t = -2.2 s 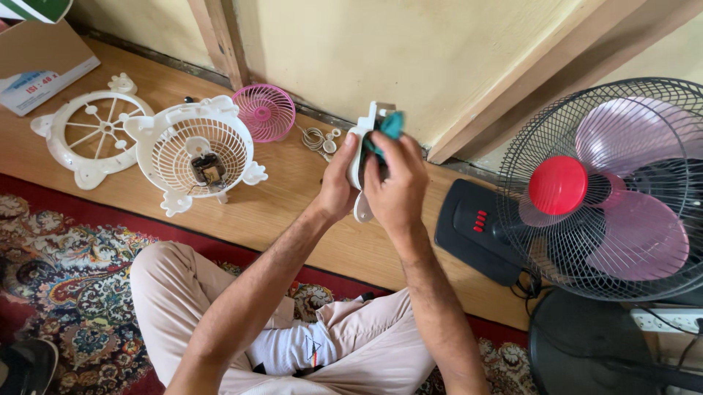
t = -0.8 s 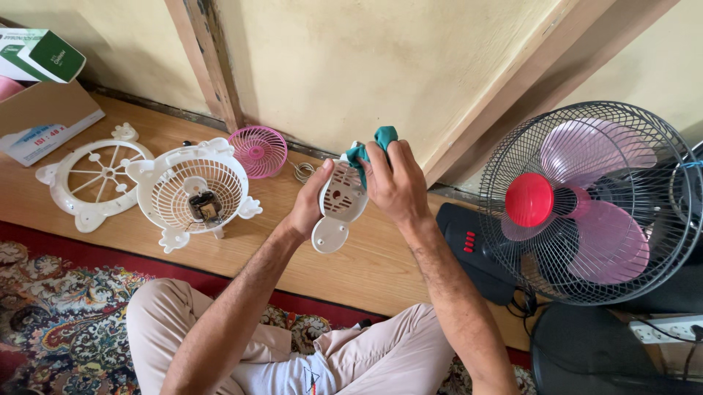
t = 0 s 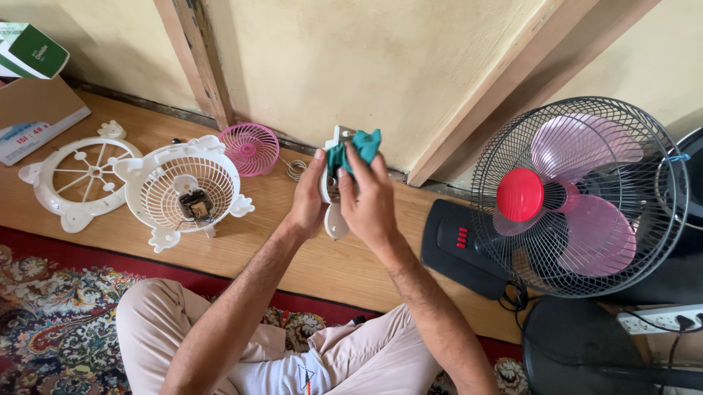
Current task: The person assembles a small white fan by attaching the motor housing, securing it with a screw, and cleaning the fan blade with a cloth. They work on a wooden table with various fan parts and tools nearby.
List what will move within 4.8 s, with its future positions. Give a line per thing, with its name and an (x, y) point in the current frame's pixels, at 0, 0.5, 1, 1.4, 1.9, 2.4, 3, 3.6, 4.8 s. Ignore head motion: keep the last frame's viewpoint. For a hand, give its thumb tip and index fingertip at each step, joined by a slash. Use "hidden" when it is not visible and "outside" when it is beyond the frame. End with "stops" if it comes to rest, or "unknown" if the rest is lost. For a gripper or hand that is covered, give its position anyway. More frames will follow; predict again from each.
white slotted motor cover: (332, 179) (327, 169) (311, 154) (284, 127) (283, 100) (228, 33) (210, 35) (203, 70) (185, 167)
teal cloth: (355, 150) (342, 152) (316, 147) (292, 134) (301, 152) (263, 38) (240, 55) (210, 39) (278, 205)
left hand: (317, 152)/(348, 158) (308, 146)/(333, 149) (289, 133)/(313, 131) (263, 111)/(284, 94) (283, 109)/(269, 74) (257, 58)/outside (240, 73)/outside (215, 104)/(182, 39) (204, 176)/(172, 164)
right hand: (340, 171)/(347, 147) (344, 171)/(341, 158) (316, 180)/(308, 170) (303, 168)/(286, 153) (300, 126)/(291, 130) (252, 45)/(249, 48) (223, 31)/(217, 31) (214, 51)/(205, 31) (279, 195)/(280, 195)

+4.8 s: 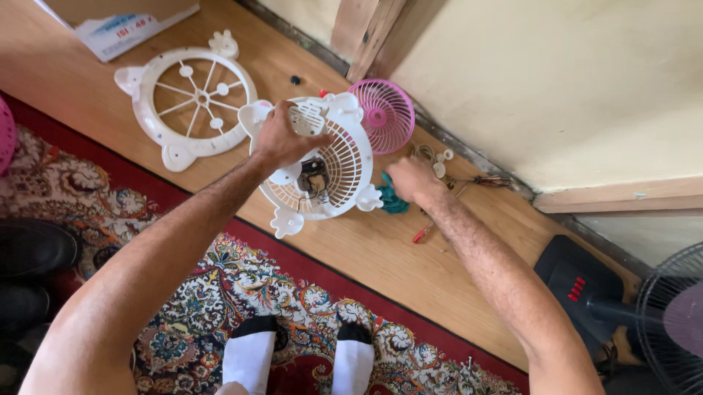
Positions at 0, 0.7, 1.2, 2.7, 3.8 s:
white slotted motor cover: (306, 121) (292, 138) (295, 143) (300, 155) (304, 161)
teal cloth: (392, 195) (388, 179) stops
white fan grille body with motor: (315, 161) (315, 161) (315, 161) (297, 148) (293, 148)
left hand: (330, 144)/(287, 106) (313, 155)/(274, 127) (315, 160)/(279, 133) (302, 138)/(315, 146) (305, 145)/(313, 147)
right hand: (398, 184)/(396, 181) (310, 191)/(324, 189) (312, 192)/(323, 191) (320, 175)/(320, 188) (325, 180)/(316, 168)

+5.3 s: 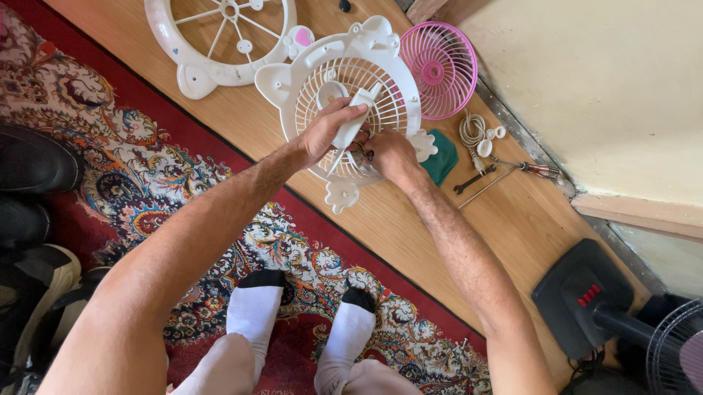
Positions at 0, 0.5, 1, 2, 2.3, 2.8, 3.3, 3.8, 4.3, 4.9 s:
white slotted motor cover: (353, 122) (354, 123) (354, 123) (355, 124) (354, 124) (348, 113) (343, 102) (368, 119) (366, 144) (361, 139)
left hand: (362, 106)/(364, 106) (364, 109)/(366, 108) (365, 109)/(365, 106) (366, 109)/(365, 105) (365, 109)/(365, 107) (358, 97)/(357, 96) (352, 89)/(340, 83) (354, 153)/(377, 83) (345, 161)/(391, 128) (337, 151)/(381, 124)
right hand: (368, 158)/(366, 153) (369, 159)/(370, 151) (369, 164)/(370, 161) (363, 164)/(363, 158) (363, 159)/(362, 156) (362, 162)/(361, 161) (355, 171)/(362, 165) (402, 152)/(414, 96) (355, 159)/(378, 133) (355, 150)/(373, 126)

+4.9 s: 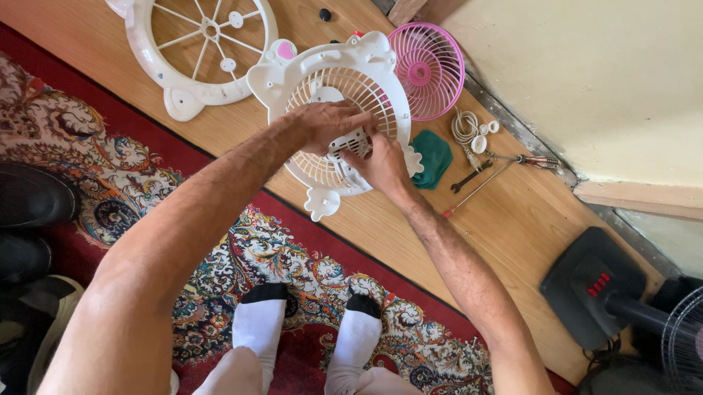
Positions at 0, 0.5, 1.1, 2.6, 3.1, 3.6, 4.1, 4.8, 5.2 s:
white slotted motor cover: (348, 143) (344, 147) (343, 147) (338, 136) (334, 133) (331, 134) (336, 136) (340, 142) (339, 143)
left hand: (326, 157)/(367, 126) (323, 150)/(371, 127) (324, 146)/(368, 128) (316, 114)/(330, 109) (303, 118)/(329, 107) (312, 116)/(328, 111) (317, 134)/(352, 118) stops
right hand: (343, 154)/(360, 129) (331, 168)/(358, 133) (330, 168)/(354, 137) (328, 165)/(352, 134) (323, 161)/(355, 120) (316, 157)/(352, 124) (320, 155)/(357, 117) (355, 169)/(364, 154) (346, 164)/(358, 154)

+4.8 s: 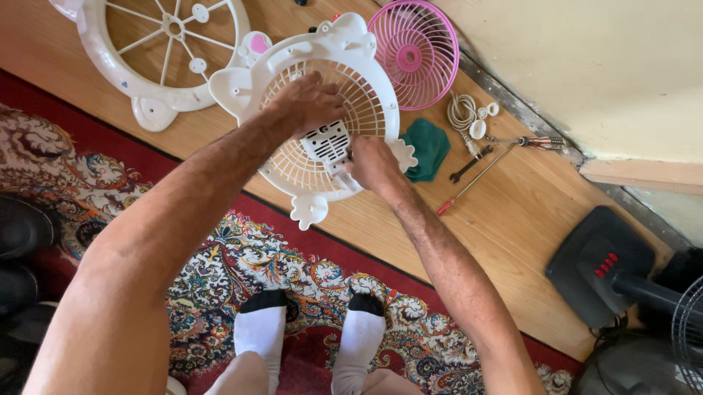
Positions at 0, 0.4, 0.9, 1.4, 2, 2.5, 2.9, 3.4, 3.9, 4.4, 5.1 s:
white slotted motor cover: (326, 139) (326, 141) (328, 143) (326, 141) (319, 138) (316, 137) (315, 135) (314, 132) (313, 131) (314, 134) (328, 143)
left hand: (303, 129)/(336, 115) (304, 128)/(337, 113) (296, 156)/(341, 121) (299, 155)/(341, 115) (293, 155)/(337, 111) (284, 147)/(328, 115) (282, 139)/(326, 109) (291, 105)/(301, 103) (285, 110)/(301, 109) (293, 108)/(304, 105) (308, 108)/(328, 97)
right hand: (345, 168)/(354, 151) (335, 164)/(347, 151) (336, 163)/(349, 152) (315, 164)/(339, 132) (313, 163)/(337, 138) (302, 165)/(334, 131) (305, 161)/(337, 133) (300, 159)/(339, 128) (299, 158)/(336, 126) (300, 159)/(339, 116) (300, 159)/(347, 97)

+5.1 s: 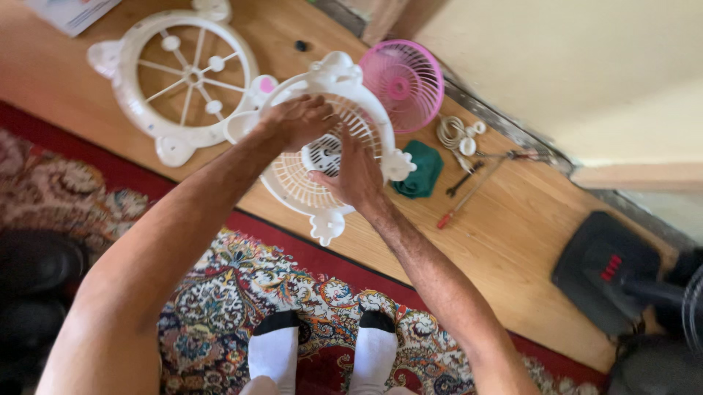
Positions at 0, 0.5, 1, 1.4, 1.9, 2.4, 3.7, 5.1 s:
red-handled screwdriver: (470, 194) (470, 194) (470, 194) (470, 194) (470, 194) (470, 194) (468, 202) (555, 188)
left hand: (314, 133)/(331, 122) (403, 162)/(421, 147) (468, 175)/(478, 164) (487, 175)/(491, 166) (496, 177)/(503, 165) (527, 172)/(535, 167) (516, 172)/(519, 171) (530, 177)/(539, 159)
right hand: (310, 177)/(347, 120) (453, 176)/(457, 166) (503, 178)/(502, 176) (497, 163)/(500, 165) (502, 163)/(500, 165) (518, 171)/(509, 176) (482, 177)/(490, 181) (551, 191)/(541, 199)

